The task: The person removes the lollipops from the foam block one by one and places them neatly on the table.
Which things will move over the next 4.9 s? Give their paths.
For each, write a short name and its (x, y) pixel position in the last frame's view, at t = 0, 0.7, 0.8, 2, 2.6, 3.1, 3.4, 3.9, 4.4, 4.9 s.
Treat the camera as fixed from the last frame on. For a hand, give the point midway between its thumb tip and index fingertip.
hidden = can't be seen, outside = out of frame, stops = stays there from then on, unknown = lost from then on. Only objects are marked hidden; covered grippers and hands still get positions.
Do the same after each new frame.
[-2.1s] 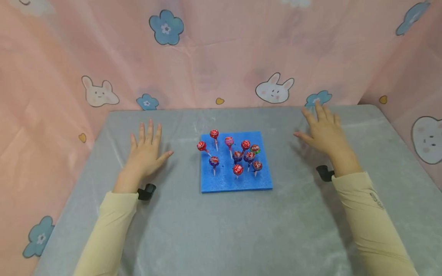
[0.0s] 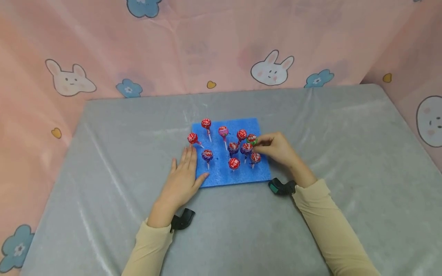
green lollipop: (252, 140) (253, 138) (257, 132) (276, 127) (272, 129) stops
right hand: (259, 149) (258, 146) (260, 143) (282, 136) (281, 137) (280, 137) (281, 134) (274, 142) (265, 152) (260, 150)

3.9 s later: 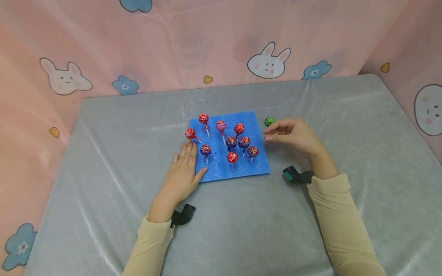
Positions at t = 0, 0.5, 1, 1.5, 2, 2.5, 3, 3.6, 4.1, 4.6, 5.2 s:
purple lollipop: (253, 153) (253, 153) (252, 147) (251, 153) (250, 152) (252, 150) (256, 144) (267, 132) (284, 121) (291, 117) (281, 121)
right hand: (271, 136) (263, 146) (258, 144) (260, 151) (260, 153) (260, 152) (263, 147) (275, 134) (291, 122) (298, 119) (287, 121)

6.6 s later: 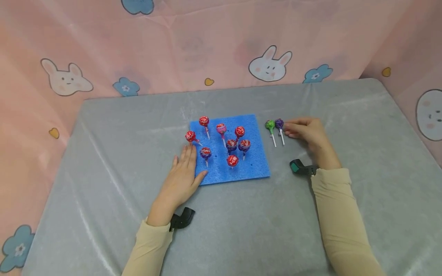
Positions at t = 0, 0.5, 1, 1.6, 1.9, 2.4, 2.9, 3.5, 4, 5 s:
red lollipop: (233, 161) (233, 161) (233, 161) (233, 161) (233, 161) (233, 161) (230, 163) (230, 162) (232, 160) (261, 132)
right hand: (289, 125) (294, 124) (281, 125) (259, 140) (251, 147) (244, 155) (239, 162) (237, 164) (239, 162) (268, 132)

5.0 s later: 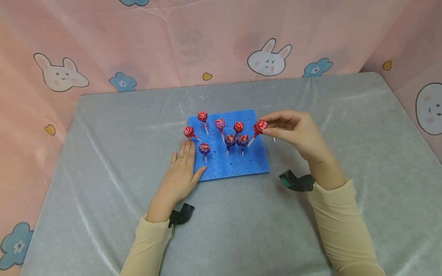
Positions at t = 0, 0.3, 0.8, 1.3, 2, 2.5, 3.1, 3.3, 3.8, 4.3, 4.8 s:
red lollipop: (260, 127) (275, 119) (291, 110) (294, 112) (294, 118) (289, 120) stops
right hand: (268, 127) (282, 117) (298, 108) (300, 108) (302, 115) (295, 116) (294, 128) (294, 128) (295, 128) (296, 122) (282, 122)

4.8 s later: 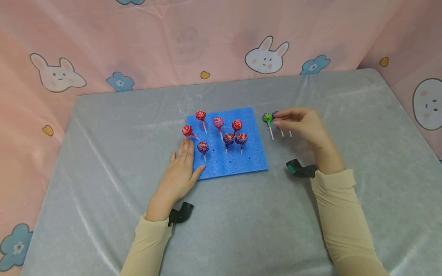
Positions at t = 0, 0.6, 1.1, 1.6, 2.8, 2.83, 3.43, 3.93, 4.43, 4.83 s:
purple lollipop: (241, 139) (241, 139) (241, 139) (241, 139) (242, 139) (242, 139) (242, 138) (247, 128) (260, 115) (275, 108)
right hand: (280, 120) (268, 128) (258, 136) (253, 142) (249, 151) (249, 151) (248, 149) (251, 141) (261, 129) (275, 121)

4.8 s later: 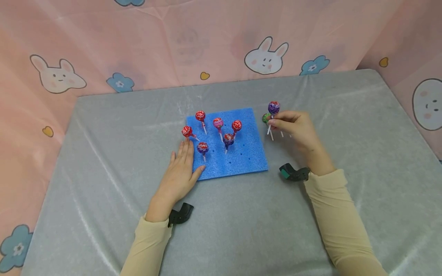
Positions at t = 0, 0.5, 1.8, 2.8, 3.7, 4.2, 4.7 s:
purple lollipop: (274, 108) (288, 104) (299, 110) (295, 116) stops
right hand: (275, 121) (289, 117) (301, 120) (301, 123) stops

